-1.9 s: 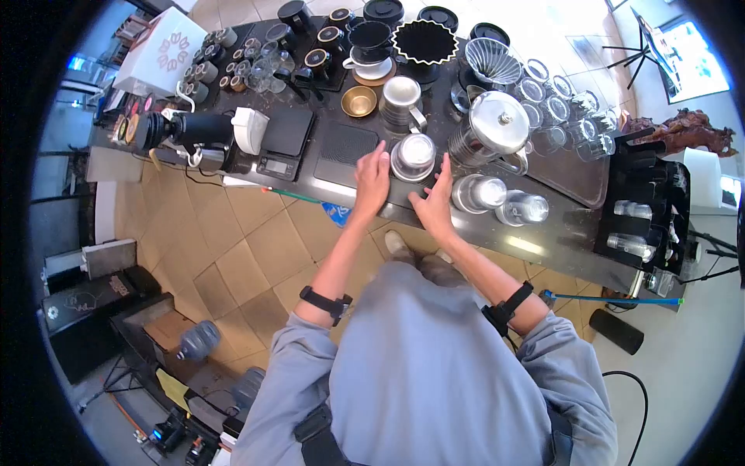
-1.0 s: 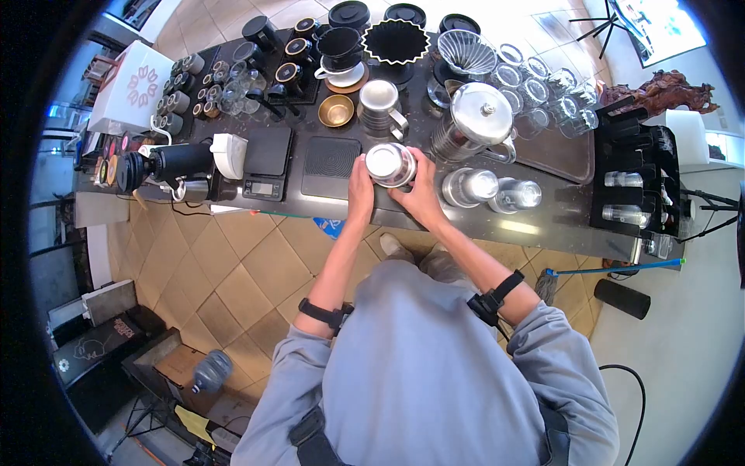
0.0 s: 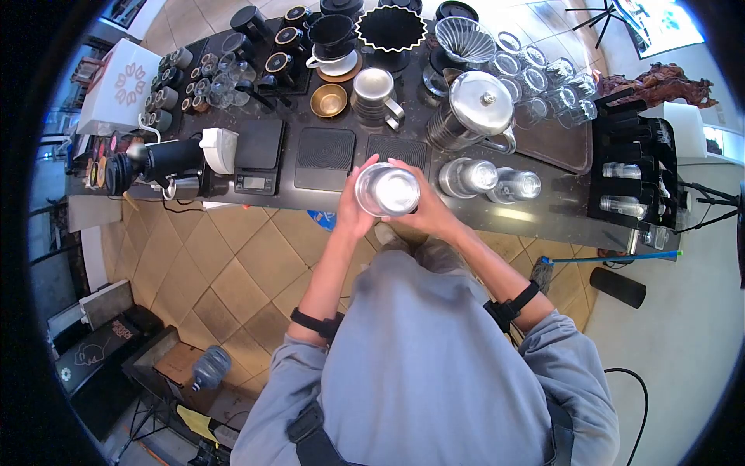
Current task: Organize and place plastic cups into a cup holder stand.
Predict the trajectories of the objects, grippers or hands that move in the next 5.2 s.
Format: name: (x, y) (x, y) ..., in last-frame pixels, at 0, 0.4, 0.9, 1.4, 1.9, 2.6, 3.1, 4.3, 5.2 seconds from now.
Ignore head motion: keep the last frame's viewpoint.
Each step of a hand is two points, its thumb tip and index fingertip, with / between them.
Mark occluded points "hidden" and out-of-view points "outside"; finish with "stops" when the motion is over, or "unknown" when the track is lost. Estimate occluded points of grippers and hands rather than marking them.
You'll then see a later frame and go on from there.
stack of clear plastic cups: (388, 190) (364, 198) (349, 207) (364, 223) (442, 266) (613, 270) (638, 231) (623, 204) (614, 202)
clear plastic cup: hidden hidden hidden hidden hidden hidden hidden (662, 148) (618, 143)
left hand: (355, 166)/(376, 157) (331, 191)/(368, 169) (315, 195)/(352, 173) (330, 207)/(368, 185) (413, 251)/(444, 226) (598, 262)/(590, 232) (633, 231)/(625, 199) (620, 202)/(606, 174) (607, 201)/(592, 171)
right hand: (388, 220)/(391, 162) (399, 216)/(408, 171) (409, 201)/(422, 215) (410, 200)/(421, 214) (460, 232)/(464, 238) (652, 268)/(634, 250) (646, 255)/(643, 216) (656, 156)/(657, 127) (621, 141)/(615, 132)

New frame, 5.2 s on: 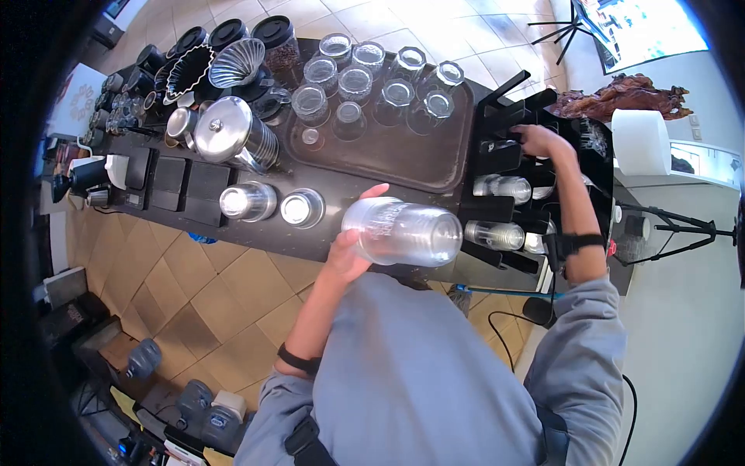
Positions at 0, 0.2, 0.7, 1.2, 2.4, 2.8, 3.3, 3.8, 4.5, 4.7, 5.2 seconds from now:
stack of clear plastic cups: (402, 232) (420, 225) (455, 219) (422, 197) (463, 210) (473, 220) (465, 224) (428, 195) (433, 200) (455, 207) (471, 223)
clear plastic cup: hidden hidden hidden (569, 197) (507, 147) (507, 147) (507, 147) (507, 147) hidden hidden hidden
clear plastic cup: hidden hidden hidden hidden hidden hidden hidden (561, 145) (507, 146) stops
left hand: (353, 232)/(383, 187) (377, 225)/(400, 179) (440, 229)/(444, 177) (404, 199)/(402, 157) (456, 218)/(459, 177) (464, 220)/(466, 186) (452, 220)/(457, 187) (406, 184)/(410, 162) (408, 182)/(416, 166) (433, 188)/(440, 171) (460, 207)/(465, 188)
right hand: (510, 146)/(506, 136) (543, 135)/(542, 145) (470, 251)/(457, 192) (567, 210)/(562, 155) (465, 238)/(467, 183) (478, 253)/(481, 194) (470, 254)/(467, 198) (551, 155)/(552, 114) (536, 152)/(538, 129) (526, 170)/(527, 146) (478, 255)/(478, 195)

